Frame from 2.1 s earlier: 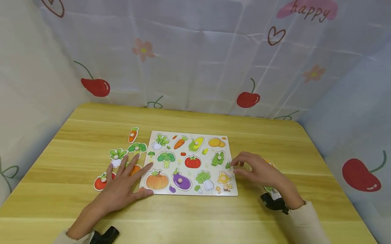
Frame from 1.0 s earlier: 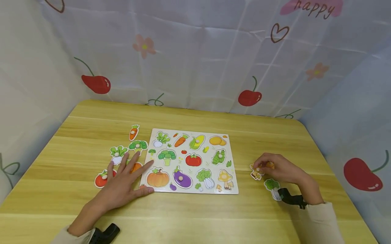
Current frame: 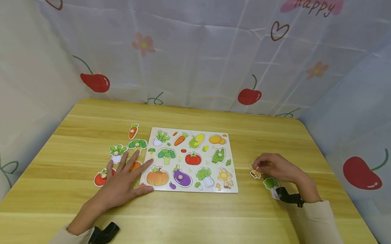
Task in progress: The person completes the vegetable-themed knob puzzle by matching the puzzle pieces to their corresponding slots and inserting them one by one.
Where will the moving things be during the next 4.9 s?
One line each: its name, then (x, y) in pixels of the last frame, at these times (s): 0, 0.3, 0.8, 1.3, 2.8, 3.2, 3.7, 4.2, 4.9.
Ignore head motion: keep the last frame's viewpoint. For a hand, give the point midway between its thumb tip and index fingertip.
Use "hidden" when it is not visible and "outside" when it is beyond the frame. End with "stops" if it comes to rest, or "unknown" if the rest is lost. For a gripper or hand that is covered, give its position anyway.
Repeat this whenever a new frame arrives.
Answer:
orange mushroom puzzle piece: (256, 170) (256, 170) (253, 167) (250, 164) (231, 175) (227, 178) stops
right hand: (257, 170) (257, 169) (254, 167) (251, 165) (231, 175) (228, 177) (226, 179) stops

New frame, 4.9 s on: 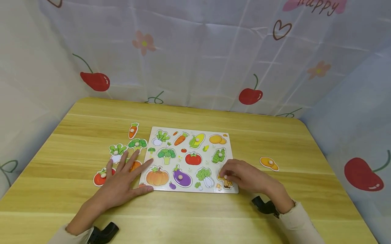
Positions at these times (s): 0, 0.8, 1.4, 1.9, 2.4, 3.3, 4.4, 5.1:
yellow-orange potato puzzle piece: (269, 163) (269, 163) (269, 163) (269, 163) (269, 163) (260, 155) (236, 145) (225, 141)
right hand: (225, 179) (240, 169) (258, 162) (268, 162) (271, 163) (262, 156) (237, 146) (227, 141)

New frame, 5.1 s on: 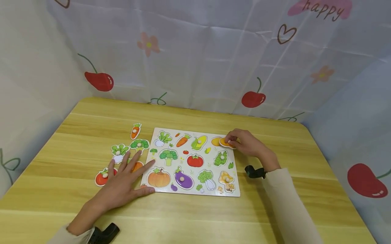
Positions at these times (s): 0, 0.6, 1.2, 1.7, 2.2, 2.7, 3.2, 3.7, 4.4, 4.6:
yellow-orange potato puzzle piece: (227, 143) (220, 141) stops
right hand: (229, 143) (222, 142) (220, 143) (220, 142) (233, 146) (249, 156) (262, 167) (273, 181) (281, 195) (281, 196)

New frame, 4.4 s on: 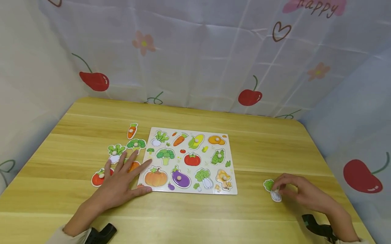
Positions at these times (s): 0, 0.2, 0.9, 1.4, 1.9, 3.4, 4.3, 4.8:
green and white cabbage puzzle piece: (272, 190) (272, 190) (273, 191) (275, 187) (270, 182) (237, 172) (213, 174) (206, 176)
right hand: (277, 192) (277, 194) (277, 195) (278, 191) (273, 186) (240, 175) (215, 177) (209, 180)

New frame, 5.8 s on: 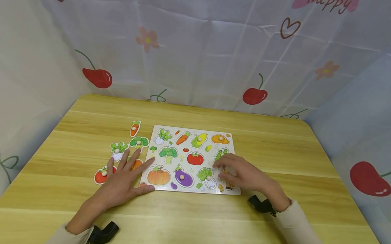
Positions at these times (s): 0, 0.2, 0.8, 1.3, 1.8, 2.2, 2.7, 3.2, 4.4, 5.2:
right hand: (218, 173) (227, 168) (239, 165) (237, 169) stops

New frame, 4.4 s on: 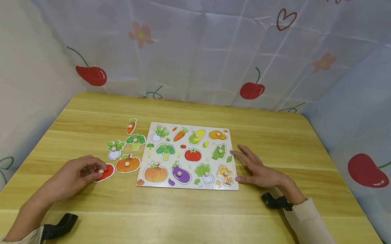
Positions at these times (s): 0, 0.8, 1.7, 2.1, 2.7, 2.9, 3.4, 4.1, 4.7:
red tomato puzzle piece: (103, 173) (102, 172) (107, 170) (114, 165) (133, 159) (141, 156) (159, 154) (182, 155) (193, 155)
left hand: (104, 173) (104, 173) (108, 170) (116, 166) (136, 160) (144, 159) (163, 156) (185, 156) (195, 154)

